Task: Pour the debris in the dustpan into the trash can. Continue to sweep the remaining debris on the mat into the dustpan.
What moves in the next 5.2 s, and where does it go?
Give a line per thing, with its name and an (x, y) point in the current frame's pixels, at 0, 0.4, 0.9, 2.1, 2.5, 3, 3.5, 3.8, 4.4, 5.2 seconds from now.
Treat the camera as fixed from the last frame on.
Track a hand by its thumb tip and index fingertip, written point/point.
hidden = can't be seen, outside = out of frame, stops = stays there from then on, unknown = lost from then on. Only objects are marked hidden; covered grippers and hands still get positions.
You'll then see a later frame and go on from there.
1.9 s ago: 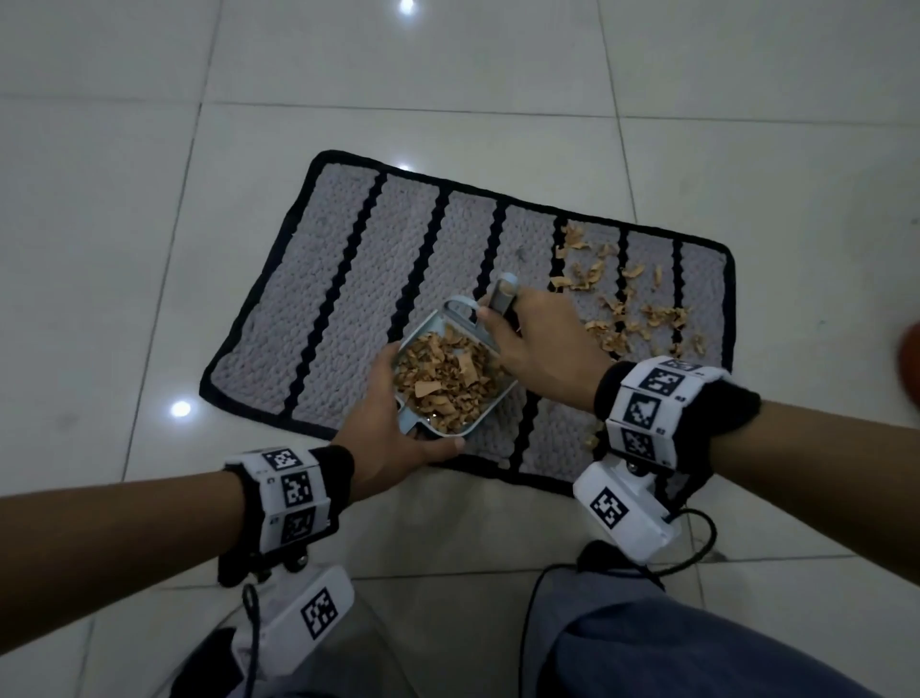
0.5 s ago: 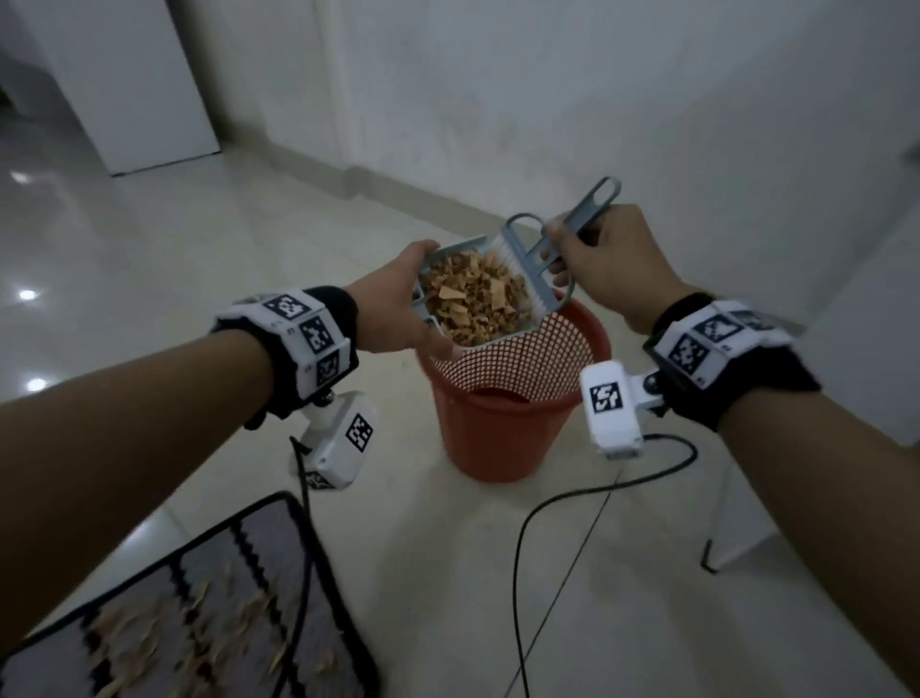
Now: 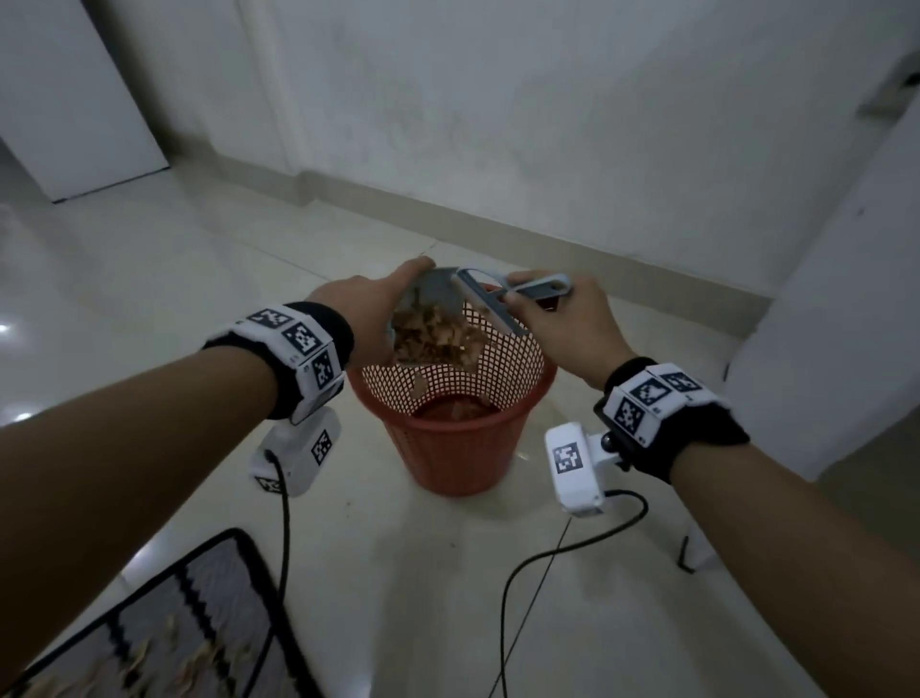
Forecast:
small light blue dustpan: (431, 314) (421, 305) (393, 297) (411, 329) (409, 330) (332, 316) outside outside outside outside
small light blue hand brush: (503, 295) (477, 302) (441, 324) (477, 310) (469, 305) (437, 346) (119, 457) outside outside outside
tan debris flakes: (434, 335) outside stops
left hand: (394, 350)/(426, 254) (403, 356)/(409, 250) (380, 351)/(369, 247) (398, 375)/(380, 281) (397, 374)/(382, 288) (323, 375)/(292, 254) (7, 498)/outside outside outside outside
right hand: (511, 292)/(505, 283) (485, 305)/(478, 290) (451, 323)/(438, 311) (481, 299)/(479, 297) (474, 299)/(467, 293) (454, 366)/(441, 343) (135, 462)/(124, 444) (12, 644)/(1, 638) outside outside

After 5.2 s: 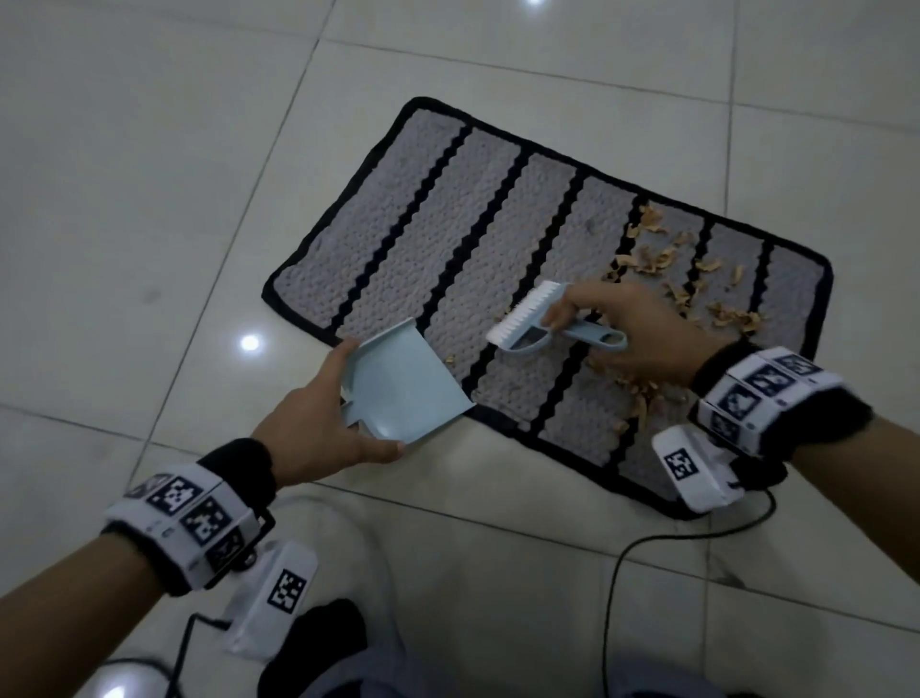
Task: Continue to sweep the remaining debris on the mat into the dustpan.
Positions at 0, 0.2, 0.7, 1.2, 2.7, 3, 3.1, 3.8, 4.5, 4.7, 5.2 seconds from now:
small light blue dustpan: (404, 384) (397, 385) (400, 389) (410, 388) (539, 373) (541, 372) (541, 371) (521, 368) (497, 400) (499, 402) (550, 398)
small light blue hand brush: (543, 322) (524, 299) (544, 355) (454, 297) (711, 180) (668, 213) (651, 238) (606, 243) (567, 292) (594, 326) (784, 273)
tan debris flakes: (664, 281) (664, 281) (664, 281) (664, 281) (664, 281) (647, 324) (648, 335) (614, 332) (616, 344) (640, 376) (650, 345)
left hand: (406, 448)/(357, 336) (399, 449)/(352, 339) (403, 451)/(361, 348) (417, 447)/(357, 342) (550, 431)/(504, 337) (553, 433)/(501, 341) (552, 433)/(501, 339) (533, 431)/(474, 328) (509, 462)/(449, 351) (509, 466)/(449, 352) (560, 459)/(511, 350)
right hand: (588, 342)/(560, 331) (552, 302)/(539, 296) (569, 355)/(548, 359) (478, 291)/(456, 294) (720, 182)/(706, 181) (684, 224)/(669, 229) (669, 250)/(658, 259) (617, 250)/(601, 247) (590, 293)/(553, 294) (628, 322)/(582, 325) (784, 276)/(775, 295)

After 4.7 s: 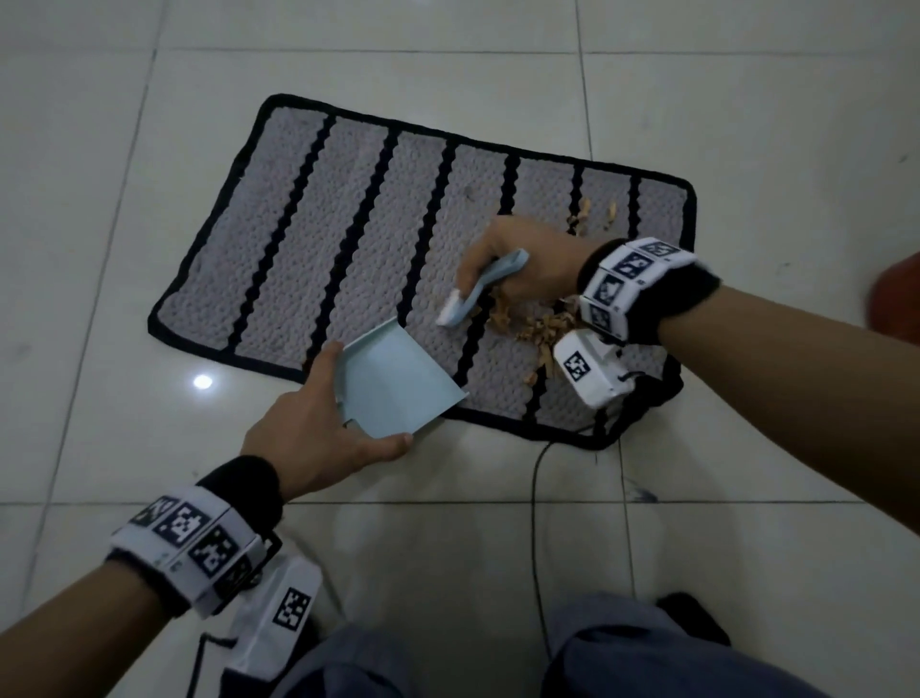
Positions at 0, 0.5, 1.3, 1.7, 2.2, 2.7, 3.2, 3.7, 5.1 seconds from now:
small light blue dustpan: (395, 381) (444, 367) (472, 352) (461, 353) (470, 346) (471, 349) (443, 341) (448, 351) (495, 359)
small light blue hand brush: (477, 289) (635, 205) (531, 265) (492, 324) (517, 249) (541, 264) (617, 331) (597, 307) (661, 261)
tan debris flakes: (539, 328) (551, 295) (526, 300) (482, 334) (500, 354) (495, 358) (472, 352) (477, 362) (528, 353)
left hand: (412, 440)/(340, 343) (460, 423)/(401, 329) (492, 411)/(415, 315) (489, 411)/(417, 315) (488, 401)/(421, 311) (486, 407)/(421, 312) (452, 401)/(405, 301) (455, 413)/(404, 309) (500, 419)/(454, 313)
right hand: (507, 279)/(467, 291) (634, 207)/(633, 227) (544, 279)/(535, 274) (502, 335)/(488, 314) (538, 248)/(524, 246) (567, 264)/(540, 261) (621, 327)/(612, 336) (607, 300)/(603, 310) (661, 278)/(657, 266)

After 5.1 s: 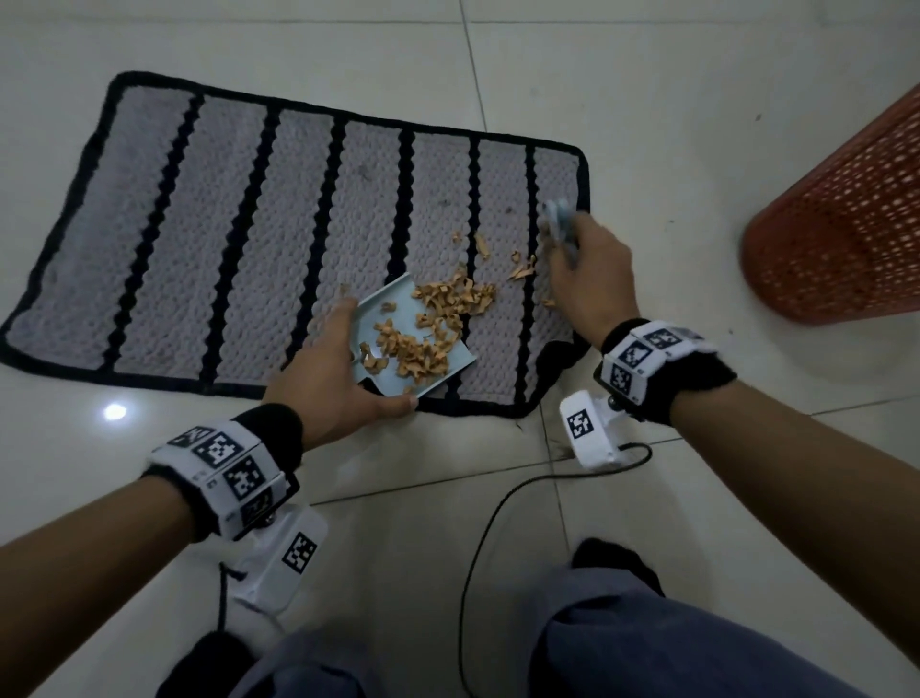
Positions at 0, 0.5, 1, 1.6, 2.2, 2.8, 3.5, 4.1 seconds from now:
small light blue hand brush: (556, 226) (556, 232) (471, 257) (560, 292) (566, 281) (558, 280) (531, 271) (523, 251)
right hand: (558, 242)/(555, 232) (557, 255)/(557, 229) (467, 283)/(475, 258) (576, 285)/(576, 287) (583, 271)/(572, 274) (579, 262)/(557, 268) (555, 255)/(546, 264) (551, 238)/(540, 242)

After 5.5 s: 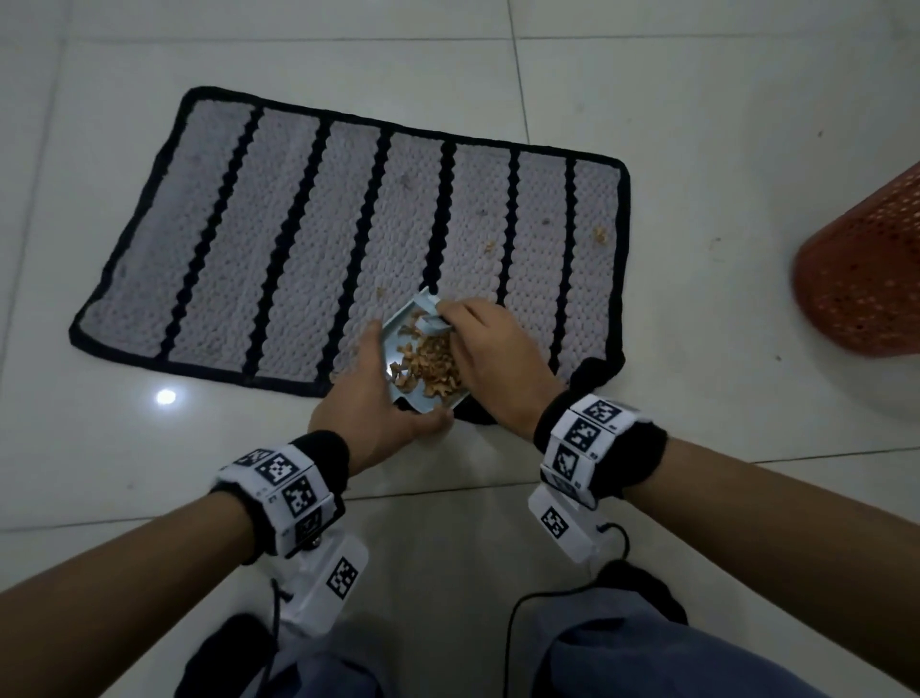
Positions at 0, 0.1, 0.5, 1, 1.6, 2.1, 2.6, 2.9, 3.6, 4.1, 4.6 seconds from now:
small light blue dustpan: (424, 357) (424, 356) (438, 325) (428, 264) (425, 273) (432, 280) (440, 283) (427, 282) (441, 282) stops
small light blue hand brush: (431, 311) (439, 317) (502, 234) (618, 199) (462, 251) (535, 188) (483, 236) (433, 252) (469, 251) (575, 173) (482, 241)
tan debris flakes: (431, 364) (429, 361) (439, 329) (427, 267) (422, 278) (429, 288) (437, 291) (424, 293) (437, 293) stops
left hand: (453, 413)/(384, 315) (452, 412)/(383, 316) (451, 386)/(386, 286) (424, 320)/(384, 220) (411, 325)/(394, 221) (429, 341)/(406, 232) (432, 339)/(405, 235) (436, 345)/(408, 237) (441, 339)/(406, 236) stops
right hand: (455, 335)/(442, 307) (459, 337)/(445, 310) (517, 241)/(513, 257) (619, 216)/(614, 211) (478, 268)/(473, 238) (550, 211)/(541, 194) (499, 255)/(490, 228) (453, 280)/(443, 246) (494, 273)/(478, 249) (586, 186)/(572, 181) (498, 259)/(489, 242)

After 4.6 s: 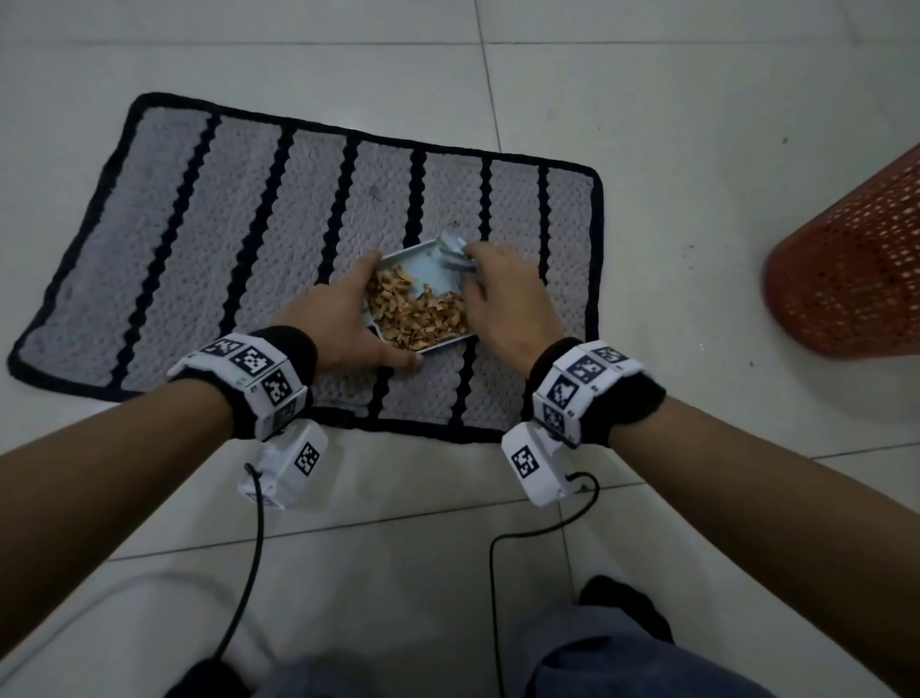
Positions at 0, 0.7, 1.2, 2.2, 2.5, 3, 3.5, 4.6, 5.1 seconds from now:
small light blue dustpan: (418, 298) (404, 314) (386, 390) (395, 391) (399, 390) (392, 389) (394, 392) (332, 409) (317, 395)
small light blue hand brush: (454, 255) (500, 217) (513, 287) (513, 274) (418, 323) (423, 360) (405, 334) (345, 279) (311, 377)
tan debris flakes: (414, 311) (398, 328) (383, 403) (393, 402) (399, 400) (393, 404) (396, 407) (328, 420) (319, 414)
left hand: (419, 360)/(376, 252) (407, 386)/(357, 270) (402, 460)/(329, 346) (427, 452)/(334, 361) (436, 447)/(348, 365) (436, 447)/(339, 366) (436, 447)/(341, 365) (372, 456)/(259, 398) (374, 437)/(287, 378)
right hand: (472, 273)/(462, 256) (512, 215)/(503, 245) (504, 307)/(512, 305) (518, 292)/(515, 281) (446, 345)/(433, 328) (436, 370)/(422, 346) (434, 361)/(419, 345) (370, 281)/(353, 268) (338, 401)/(321, 370)

